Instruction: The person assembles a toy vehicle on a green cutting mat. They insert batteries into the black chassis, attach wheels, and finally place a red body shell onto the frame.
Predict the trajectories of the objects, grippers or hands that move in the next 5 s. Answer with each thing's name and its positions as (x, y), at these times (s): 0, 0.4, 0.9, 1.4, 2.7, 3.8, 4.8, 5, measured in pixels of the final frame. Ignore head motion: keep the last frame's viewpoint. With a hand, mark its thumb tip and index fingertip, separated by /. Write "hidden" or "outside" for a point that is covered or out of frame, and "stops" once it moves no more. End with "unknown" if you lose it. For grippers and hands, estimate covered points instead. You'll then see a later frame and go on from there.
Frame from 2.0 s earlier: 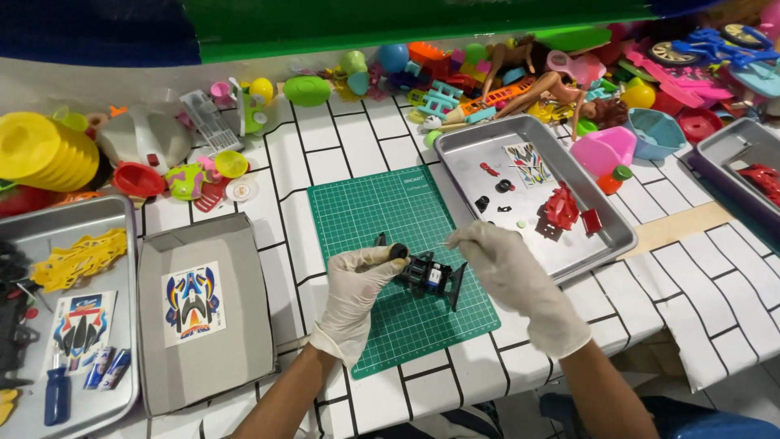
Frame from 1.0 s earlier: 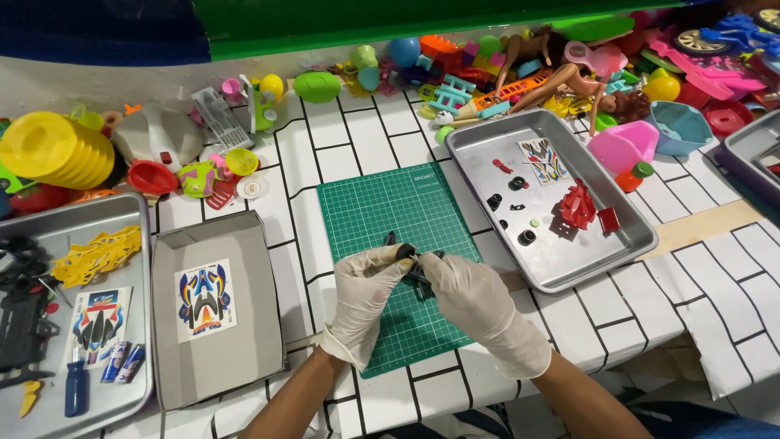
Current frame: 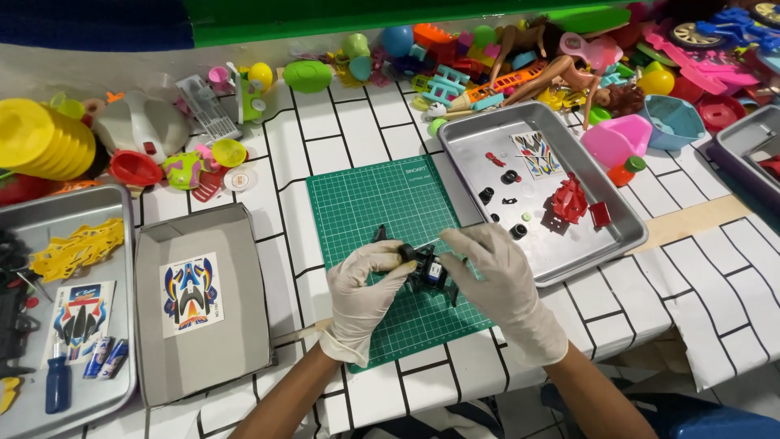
black toy car chassis: (422, 270) (427, 267) (431, 263) (430, 263) (427, 264) (435, 267) (446, 261) (442, 263)
black toy wheel: (406, 252) (457, 292) hidden hidden (440, 299) (438, 297) (446, 295) (446, 295)
thin metal axle: (427, 244) (436, 272) (446, 301) (441, 291) (440, 288) hidden (445, 283) (445, 284)
left hand: (414, 262)/(402, 261) (439, 301)/(429, 238) (428, 292)/(423, 240) (427, 294)/(419, 242) (430, 298)/(417, 245) (441, 251)/(445, 241) (443, 283)/(442, 251) (437, 296)/(440, 252)
right hand: (446, 253)/(443, 232) (462, 297)/(458, 280) (452, 330)/(447, 320) (445, 306)/(441, 294) (451, 250)/(443, 244) (436, 305)/(436, 286) (443, 301)/(451, 289) (449, 299)/(459, 297)

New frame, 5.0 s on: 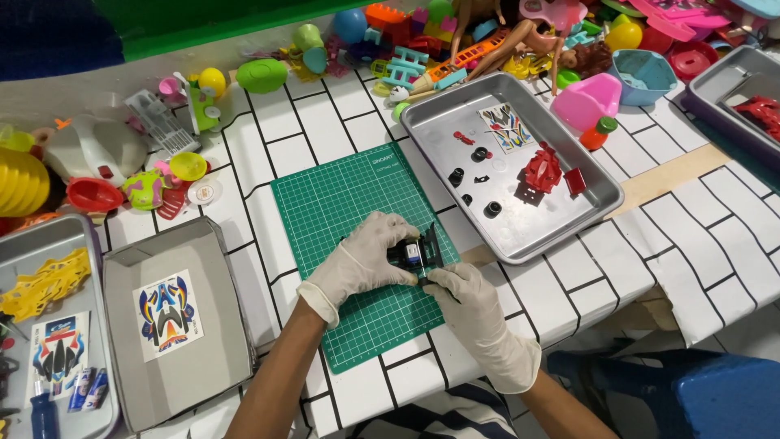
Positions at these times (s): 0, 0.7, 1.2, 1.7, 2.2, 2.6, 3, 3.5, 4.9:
black toy car chassis: (405, 254) (406, 255) (407, 256) (410, 259) (409, 261) (410, 261) (407, 259) (406, 260) (404, 297)
black toy wheel: (425, 282) (429, 282) (425, 283) hidden hidden hidden hidden hidden (452, 280)
left hand: (415, 284)/(414, 239) (418, 289)/(414, 240) (417, 288)/(417, 239) (425, 305)/(424, 242) (421, 300)/(425, 240) (421, 298)/(424, 244) (415, 297)/(419, 242) (419, 300)/(422, 241) (410, 267)/(411, 257)
right hand: (430, 285)/(439, 282) (434, 286)/(439, 280) (428, 291)/(443, 240) (426, 299)/(428, 238) (424, 297)/(432, 244) (424, 293)/(429, 244) (418, 296)/(428, 245) (422, 294)/(428, 241) (452, 290)/(459, 273)

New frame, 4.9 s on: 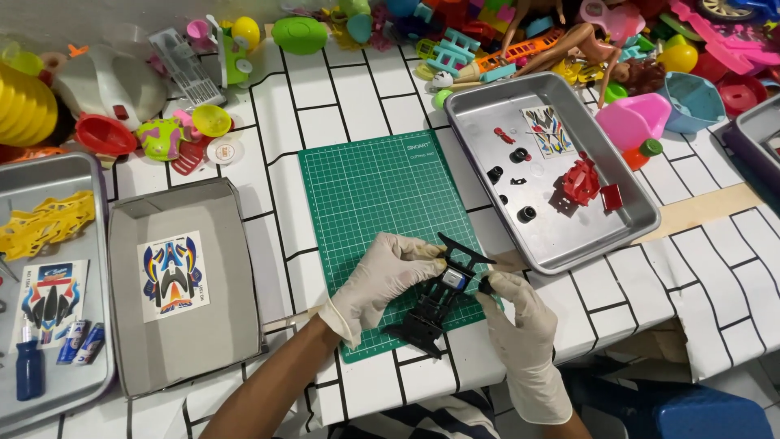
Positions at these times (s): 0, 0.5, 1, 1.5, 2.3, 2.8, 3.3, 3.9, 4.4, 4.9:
black toy car chassis: (439, 296) (437, 288) (433, 251) (431, 266) (440, 278) (440, 279) (435, 276) (431, 268) (420, 267) (420, 267)
black toy wheel: (486, 285) (482, 283) hidden hidden hidden hidden hidden (444, 292) stops
black toy wheel: (526, 213) (526, 213) (537, 207) (475, 227) (455, 246) (458, 249) hidden hidden (451, 248) (451, 248)
black toy wheel: (518, 155) (518, 155) (518, 155) (518, 155) (518, 155) (518, 155) (518, 155) (518, 155) (516, 156) (534, 190)
left hand: (450, 266)/(450, 255) (452, 273)/(448, 241) (468, 289)/(410, 247) (448, 298)/(422, 243) (462, 304)/(455, 239) (453, 310)/(454, 241) (438, 326)/(450, 237) (438, 306)/(440, 233) (401, 219)/(395, 203) (401, 212)/(398, 204)
right hand: (480, 294)/(495, 279) (475, 298)/(491, 276) (522, 217)/(520, 203) (478, 238)/(476, 217) (462, 252)/(458, 245) (465, 257)/(459, 243) (441, 312)/(443, 244) (475, 232)/(480, 180) (513, 169)/(504, 145) (521, 202)/(519, 182)

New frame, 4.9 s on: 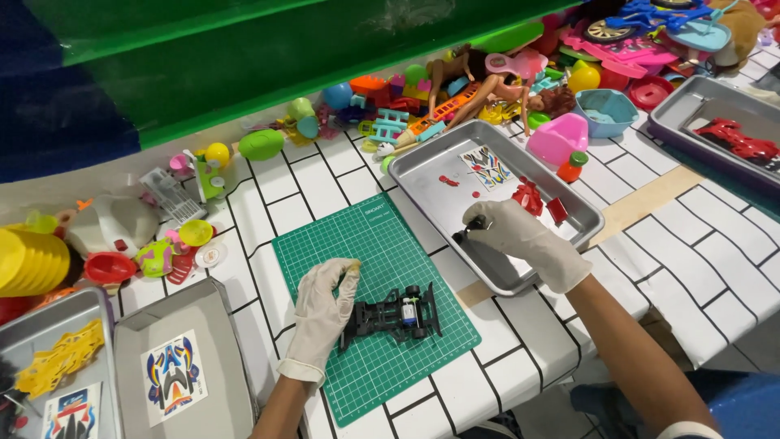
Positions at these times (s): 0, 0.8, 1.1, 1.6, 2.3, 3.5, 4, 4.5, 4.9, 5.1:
black toy wheel: (477, 222) (508, 224) (513, 249) stops
right hand: (470, 236)/(464, 219) (505, 240)/(500, 217) (520, 242)/(516, 223) (522, 243)/(521, 228) (521, 255)/(518, 242) (518, 251)/(508, 240) (522, 258)/(518, 252) (513, 251)/(496, 233) (464, 240)/(448, 232) (478, 227)/(465, 215)

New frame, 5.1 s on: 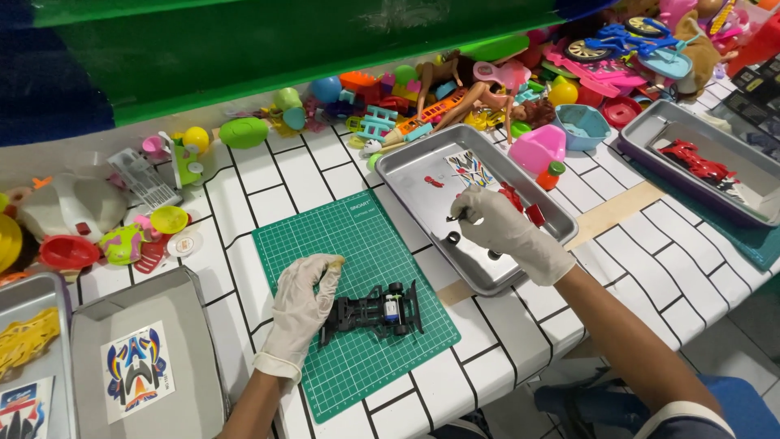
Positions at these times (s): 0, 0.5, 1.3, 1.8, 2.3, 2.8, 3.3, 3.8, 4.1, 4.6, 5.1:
black toy wheel: (494, 254) (494, 254) (494, 254) (494, 254) (494, 254) (494, 254) (494, 254) (494, 254) (440, 263) (328, 283) (311, 274)
left hand: (333, 268)/(344, 263) (336, 269)/(344, 264) (336, 270)/(343, 264) (334, 270)/(344, 267) (338, 267)/(344, 264) (336, 266)/(345, 262) (334, 266)/(344, 263) (331, 262)/(344, 263) (323, 259)/(333, 255) (335, 283)/(334, 280) (317, 274)/(318, 270)
right hand: (461, 227)/(449, 214) (459, 239)/(456, 232) (457, 238)/(450, 230) (457, 238)/(448, 232) (454, 243)/(449, 239) (458, 235)/(451, 237) (474, 169)/(470, 177) (499, 232)/(497, 222) (487, 239)/(483, 207) (329, 285)/(316, 265) (344, 273)/(332, 269)

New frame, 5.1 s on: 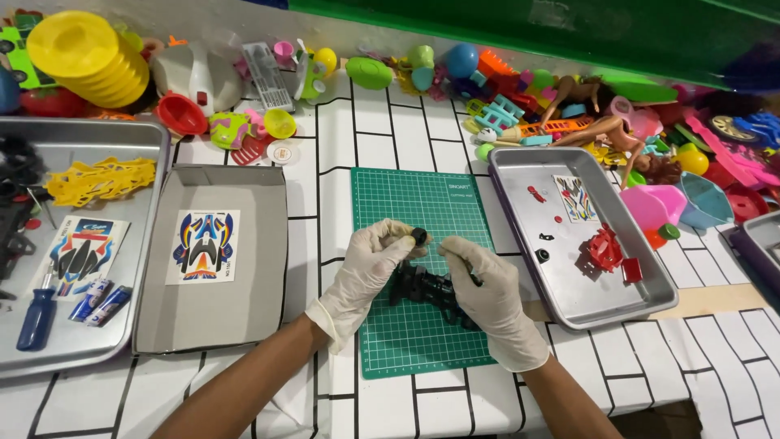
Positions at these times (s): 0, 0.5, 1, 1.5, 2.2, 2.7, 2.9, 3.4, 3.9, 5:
black toy car chassis: (429, 293) (429, 293) (429, 293) (429, 293) (429, 293) (429, 293) (429, 293) (439, 294) (430, 270) (409, 282)
black toy wheel: hidden hidden hidden hidden hidden hidden hidden (475, 326) (470, 287) (435, 315)
black toy wheel: hidden hidden hidden hidden hidden hidden hidden (479, 285) (427, 307) (387, 310)
black toy wheel: (419, 235) (421, 239) (419, 239) (420, 240) (435, 261) (433, 259) (442, 253) (498, 229) (491, 240) (474, 253)
small light green gear: hidden hidden hidden hidden hidden hidden hidden (473, 290) (454, 286) (424, 309)
metal axle with black gear: (441, 252) (440, 252) (437, 252) (435, 252) (446, 269) (440, 268) (453, 278) (484, 238) (475, 237) (459, 254)
left hand: (425, 239)/(426, 235) (424, 243)/(428, 223) (422, 241)/(427, 225) (426, 245)/(428, 226) (441, 266)/(438, 241) (445, 264)/(442, 244) (458, 260)/(450, 237) (441, 290)/(402, 275) (440, 253)/(424, 229) (429, 255)/(418, 235)
right hand: (448, 249)/(444, 239) (454, 254)/(438, 247) (451, 255)/(443, 252) (453, 261)/(439, 244) (473, 270)/(452, 271) (453, 279)/(446, 271) (457, 282)/(460, 248) (487, 233)/(500, 226) (479, 249)/(491, 226) (468, 258)/(475, 237)

